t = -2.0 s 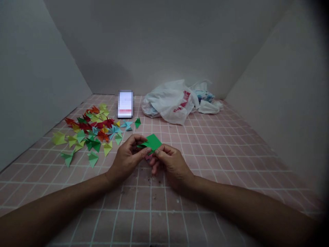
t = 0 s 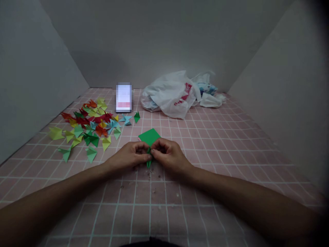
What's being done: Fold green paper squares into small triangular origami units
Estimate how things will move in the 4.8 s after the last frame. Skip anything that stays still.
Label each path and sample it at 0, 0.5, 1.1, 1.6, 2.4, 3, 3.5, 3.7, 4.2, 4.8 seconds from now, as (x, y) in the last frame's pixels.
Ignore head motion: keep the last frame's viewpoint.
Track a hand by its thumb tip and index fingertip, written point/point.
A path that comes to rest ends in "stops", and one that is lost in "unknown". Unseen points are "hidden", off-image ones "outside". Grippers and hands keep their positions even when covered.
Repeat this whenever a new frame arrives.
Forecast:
left hand: (154, 157)/(150, 155) (153, 148)/(150, 151) (152, 149)/(149, 148) (152, 151)/(148, 151) (152, 151)/(147, 152) (152, 153)/(148, 153) (154, 155)/(150, 149) (152, 151)/(147, 146) (145, 145)/(143, 137) (150, 145)/(146, 141)

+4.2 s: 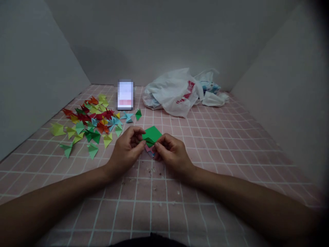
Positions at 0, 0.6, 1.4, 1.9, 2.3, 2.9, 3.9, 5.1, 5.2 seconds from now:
left hand: (147, 142)/(144, 135) (151, 143)/(148, 138) (151, 140)/(145, 138) (151, 141)/(145, 142) (151, 146)/(147, 146) (152, 144)/(147, 145) (150, 142)/(148, 146) stops

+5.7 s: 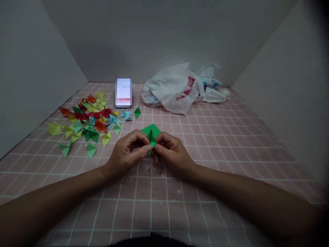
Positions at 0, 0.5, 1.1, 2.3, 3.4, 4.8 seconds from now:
left hand: (149, 146)/(147, 147) (155, 149)/(152, 141) (153, 144)/(149, 149) (153, 144)/(148, 148) (149, 136)/(147, 139) (150, 139)/(147, 147)
right hand: (151, 146)/(156, 149) (154, 140)/(158, 146) (155, 137)/(159, 142) (153, 138)/(157, 144) (152, 140)/(159, 145) (151, 142)/(157, 146)

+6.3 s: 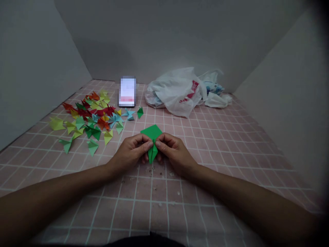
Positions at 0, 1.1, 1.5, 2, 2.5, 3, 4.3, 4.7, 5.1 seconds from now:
green folded origami paper: (152, 139) (152, 139) (152, 138) (152, 136) (155, 137) (155, 135) (155, 133) (154, 138) (154, 139)
left hand: (155, 143)/(151, 148) (156, 145)/(152, 150) (157, 150)/(152, 150) (157, 151)/(153, 148) (156, 151)/(152, 138) (156, 147)/(152, 133) (154, 141)/(149, 136) (155, 144)/(150, 145) (154, 144)/(151, 146)
right hand: (153, 142)/(157, 148) (152, 146)/(159, 150) (153, 143)/(159, 150) (158, 137)/(160, 148) (157, 139)/(160, 150) (155, 140)/(159, 148) (157, 138)/(160, 145) (154, 141)/(157, 147) (152, 146)/(157, 151)

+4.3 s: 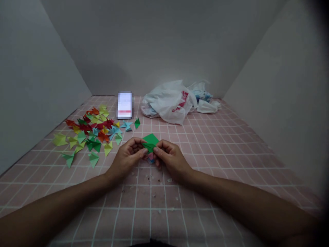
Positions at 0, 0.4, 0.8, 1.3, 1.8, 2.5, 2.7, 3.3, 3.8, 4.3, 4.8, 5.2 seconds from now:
green folded origami paper: (151, 142) (149, 147) (150, 148) (150, 149) (150, 149) (151, 149) (151, 149) (151, 149) (150, 148) stops
left hand: (150, 150)/(145, 145) (151, 153)/(147, 153) (150, 152)/(148, 154) (148, 147)/(146, 157) (147, 148)/(146, 152) (147, 150)/(145, 154) (147, 152)/(147, 155) (148, 151)/(147, 155) (151, 152)/(146, 157) (148, 147)/(147, 157) (150, 149)/(148, 155) (151, 149)/(148, 154)
right hand: (152, 147)/(156, 153) (150, 150)/(153, 155) (148, 154)/(153, 159) (148, 155)/(153, 160) (148, 155)/(153, 160) (149, 156)/(154, 160) (149, 156)/(154, 161) (149, 156)/(155, 160) (148, 156)/(155, 161) (149, 153)/(156, 158) (151, 151)/(156, 154) (151, 150)/(156, 153)

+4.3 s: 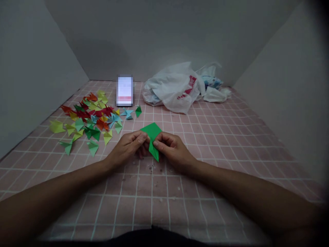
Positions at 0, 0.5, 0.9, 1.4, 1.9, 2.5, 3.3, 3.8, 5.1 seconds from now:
left hand: (151, 136)/(149, 146) (152, 139)/(150, 145) (154, 138)/(150, 143) (155, 140)/(149, 145) (155, 143)/(148, 146) (155, 142)/(149, 146) (154, 142)/(148, 147) (153, 145)/(146, 147) (152, 139)/(148, 143)

